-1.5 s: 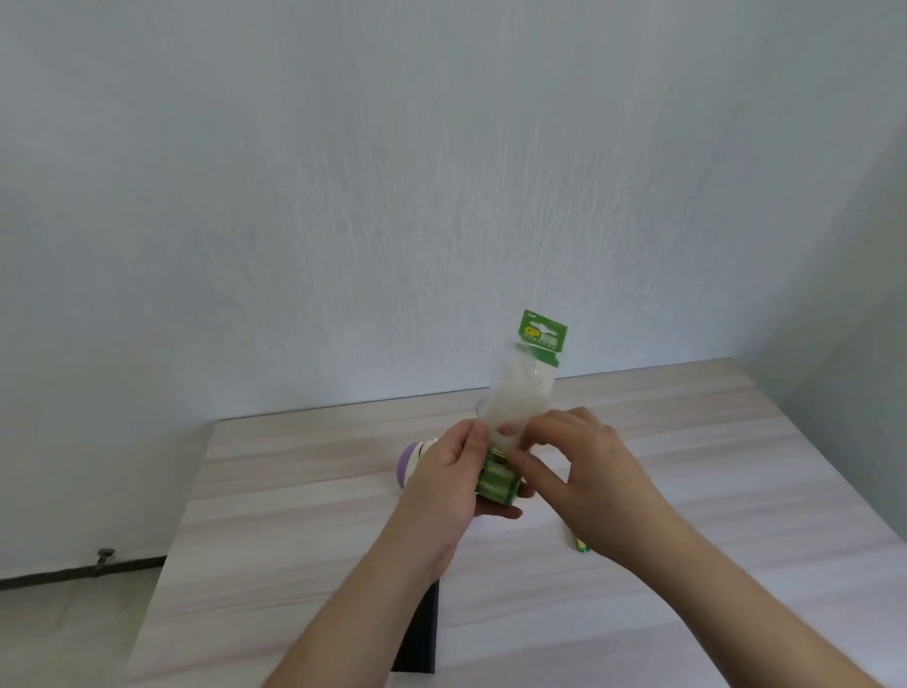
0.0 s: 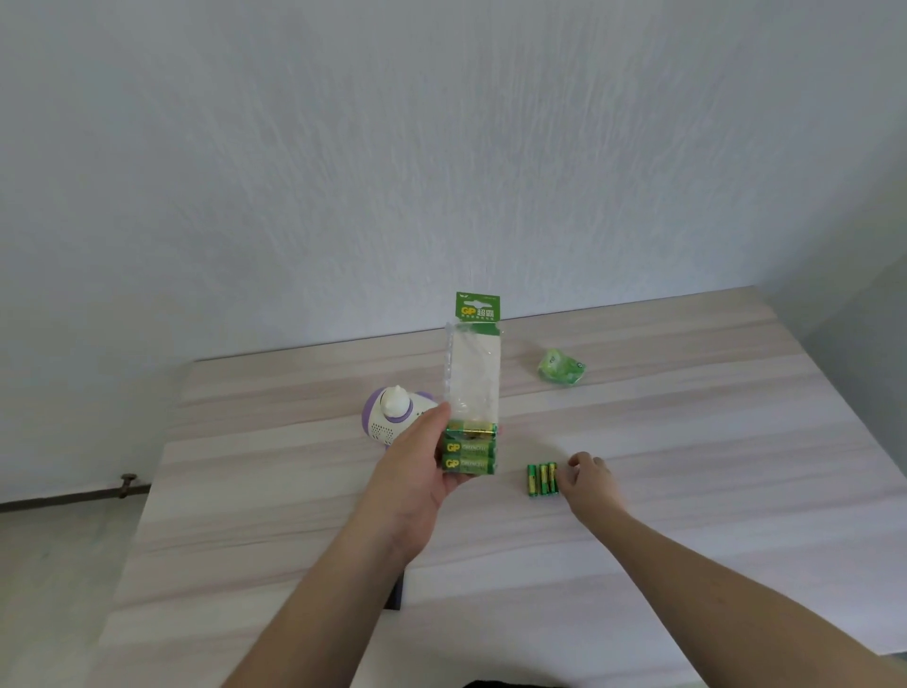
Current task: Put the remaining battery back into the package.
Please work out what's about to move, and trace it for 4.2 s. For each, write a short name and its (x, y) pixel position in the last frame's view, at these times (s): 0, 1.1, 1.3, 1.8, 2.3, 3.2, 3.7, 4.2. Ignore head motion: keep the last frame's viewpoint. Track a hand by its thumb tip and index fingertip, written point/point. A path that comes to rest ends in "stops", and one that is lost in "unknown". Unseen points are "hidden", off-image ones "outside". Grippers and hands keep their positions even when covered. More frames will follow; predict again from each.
green and clear battery package: (473, 386) (438, 399) (428, 404) (399, 402) (410, 401) (426, 386) stops
green and gold battery: (476, 428) (441, 457) (434, 463) (408, 454) (418, 456) (439, 436) (434, 434) (427, 431)
green and gold battery: (553, 478) (452, 413) (438, 413) (440, 433) (410, 432) (439, 418) (435, 417) (427, 414)
green and gold battery: (543, 479) (543, 479) (543, 479) (543, 479) (543, 479) (543, 479) (543, 479) (516, 477)
left hand: (450, 405)/(460, 400) (413, 432)/(445, 432) (403, 438)/(435, 436) (370, 435)/(410, 429) (383, 434)/(420, 429) (415, 410)/(435, 413) (411, 412)/(430, 410) (395, 398)/(421, 394)
right hand: (563, 466)/(570, 464) (451, 425)/(457, 395) (445, 418)/(440, 389) (433, 436)/(419, 410) (438, 427)/(410, 406) (516, 385)/(498, 378) (512, 473)/(520, 472) (515, 475)/(528, 478)

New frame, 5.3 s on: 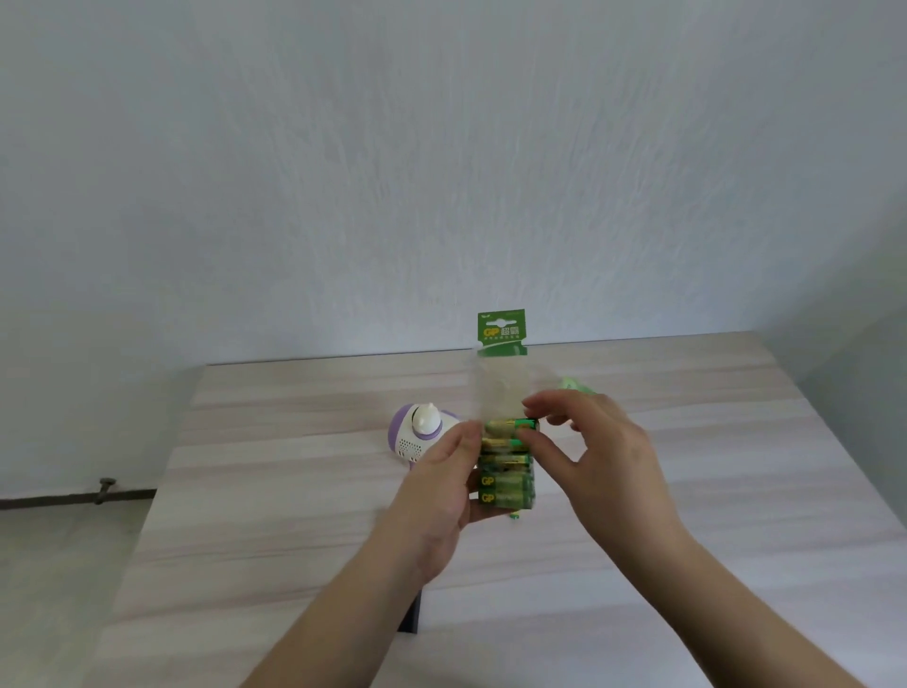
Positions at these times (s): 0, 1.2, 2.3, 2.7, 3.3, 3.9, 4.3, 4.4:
green and clear battery package: (505, 409) (463, 421) (483, 443) (482, 453) (488, 447) (487, 443) (478, 444) (472, 446)
green and gold battery: (506, 461) (473, 475) (485, 496) (488, 502) hidden hidden hidden hidden
green and gold battery: (503, 444) (472, 458) (485, 477) (488, 485) hidden hidden hidden hidden
green and gold battery: (512, 424) (476, 441) (468, 477) (465, 494) hidden hidden hidden hidden
green and gold battery: (514, 514) hidden (508, 448) (475, 460) hidden hidden hidden hidden
left hand: (475, 425)/(508, 427) (445, 430)/(470, 428) (449, 449)/(485, 453) (453, 456)/(486, 459) (467, 441)/(489, 447) (469, 434)/(489, 440) (462, 437)/(480, 441) (456, 438)/(473, 442)
right hand: (523, 433)/(523, 408) (536, 512)/(522, 504) (520, 449)/(523, 436) (506, 451)/(503, 439) (537, 470)/(511, 436) (515, 507)/(514, 445) (503, 498)/(500, 448) (507, 490)/(498, 449)

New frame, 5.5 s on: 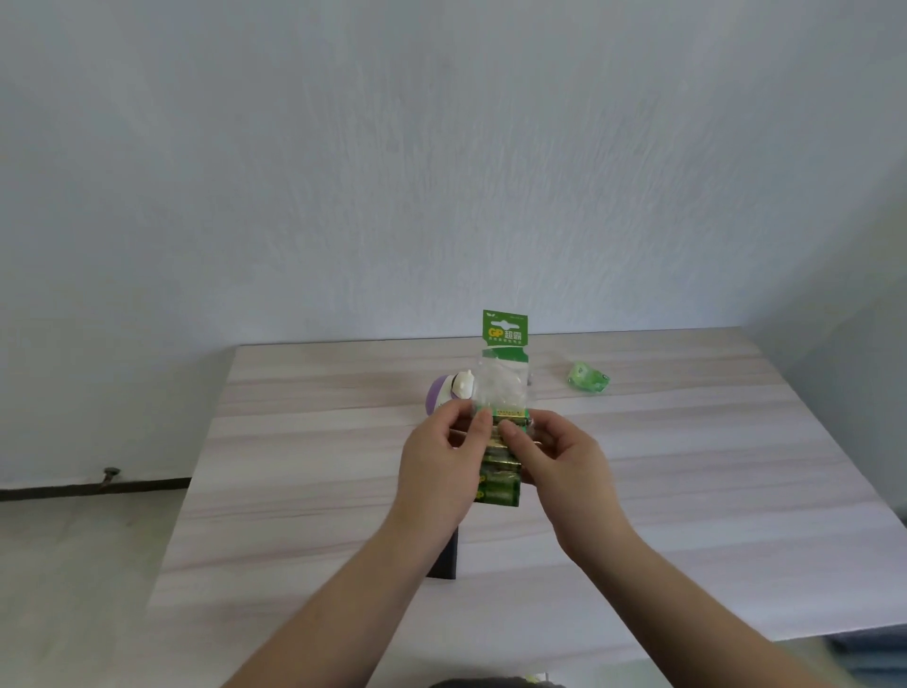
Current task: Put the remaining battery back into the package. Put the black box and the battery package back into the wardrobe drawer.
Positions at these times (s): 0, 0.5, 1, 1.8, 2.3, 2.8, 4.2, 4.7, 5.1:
green and clear battery package: (502, 407) (472, 423) (542, 445) (560, 442) (546, 392) (380, 386) hidden hidden hidden
flat black box: (446, 556) (446, 556) (446, 556) (445, 521) (438, 414) (235, 516) hidden hidden hidden
left hand: (484, 402)/(491, 408) (453, 420)/(460, 425) (444, 481)/(443, 482) (469, 535)/(437, 528) (424, 413)/(417, 409) (202, 494)/(209, 480) unknown
right hand: (504, 424)/(500, 416) (482, 442)/(471, 430) (550, 455)/(539, 451) (569, 446)/(560, 449) (556, 389)/(545, 394) (387, 371)/(380, 391) unknown

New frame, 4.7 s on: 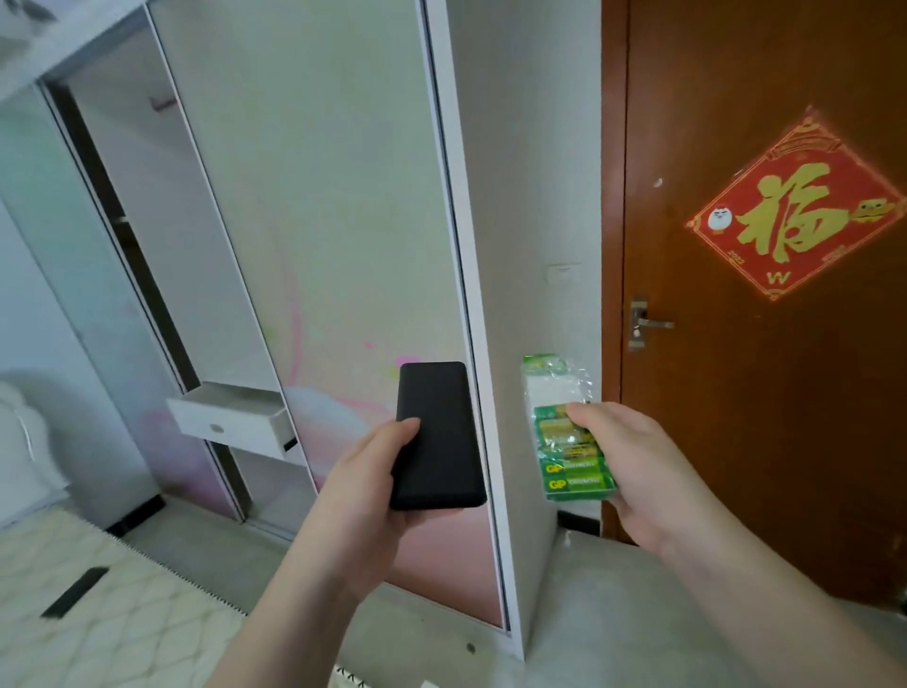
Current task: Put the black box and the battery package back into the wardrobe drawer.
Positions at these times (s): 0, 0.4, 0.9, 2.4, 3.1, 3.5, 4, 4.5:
green and clear battery package: (567, 427) (467, 395) (393, 364) (287, 352) (215, 351) (192, 342) (197, 332) (227, 340)
flat black box: (437, 434) (373, 406) (333, 379) (258, 360) (179, 352) (167, 341) (166, 329) (199, 329)
left hand: (420, 421)/(446, 423) (362, 398)/(380, 399) (324, 377)/(336, 376) (248, 364)/(255, 362) (170, 355)/(179, 354) (159, 345)/(166, 343) (164, 334)/(170, 334) (206, 335)/(212, 336)
right hand: (563, 406)/(550, 412) (466, 384)/(461, 394) (395, 359)/(395, 367) (284, 347)/(285, 352) (214, 348)/(214, 353) (192, 340)/(191, 343) (201, 334)/(200, 337) (239, 346)/(236, 348)

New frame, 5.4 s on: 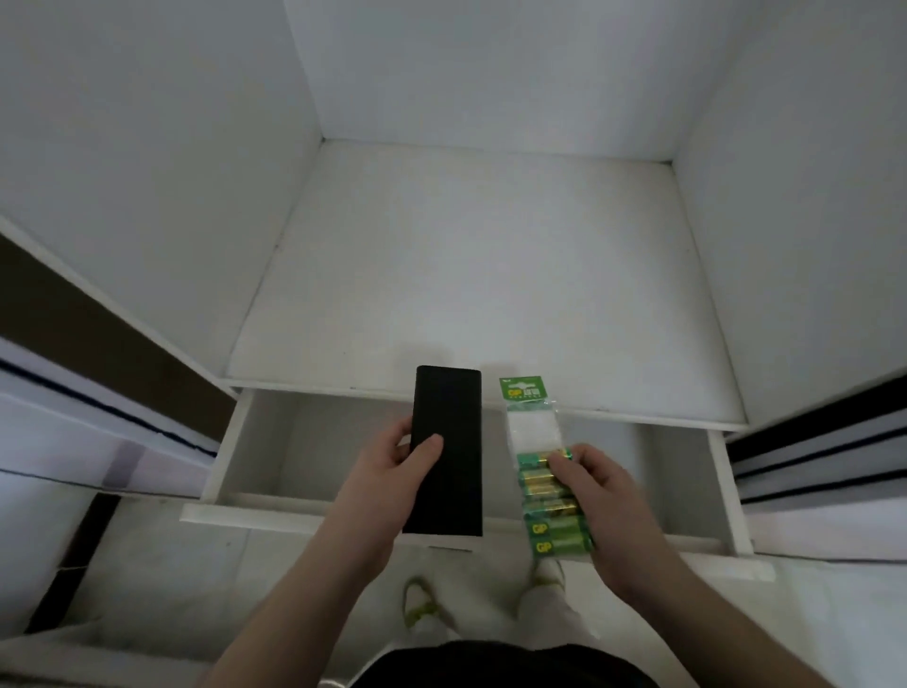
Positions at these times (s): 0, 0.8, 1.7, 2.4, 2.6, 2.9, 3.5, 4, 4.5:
green and clear battery package: (541, 465) (540, 430) (535, 425) (508, 433) (499, 419) (499, 419) (499, 419) (499, 419) hidden
flat black box: (446, 450) (443, 428) (483, 418) (451, 429) (441, 413) (441, 413) (441, 413) (441, 413) hidden
white wardrobe drawer: (475, 489) (475, 489) (475, 489) (475, 489) (475, 489) (475, 489) (466, 463) (470, 442) (463, 429)
left hand: (439, 434)/(441, 414) (430, 459)/(429, 459) (457, 461)/(452, 457) (433, 455)/(419, 443) (444, 444)/(430, 431) (470, 511)/(474, 477) (432, 504)/(451, 491) (430, 489)/(435, 466) (433, 455)/(430, 425)
right hand: (547, 459)/(551, 477) (545, 450)/(538, 463) (522, 452)/(527, 461) (525, 458)/(532, 463) (527, 454)/(533, 451) (522, 517)/(525, 508) (530, 525)/(533, 495) (538, 495)/(537, 480) (535, 453)/(536, 425)

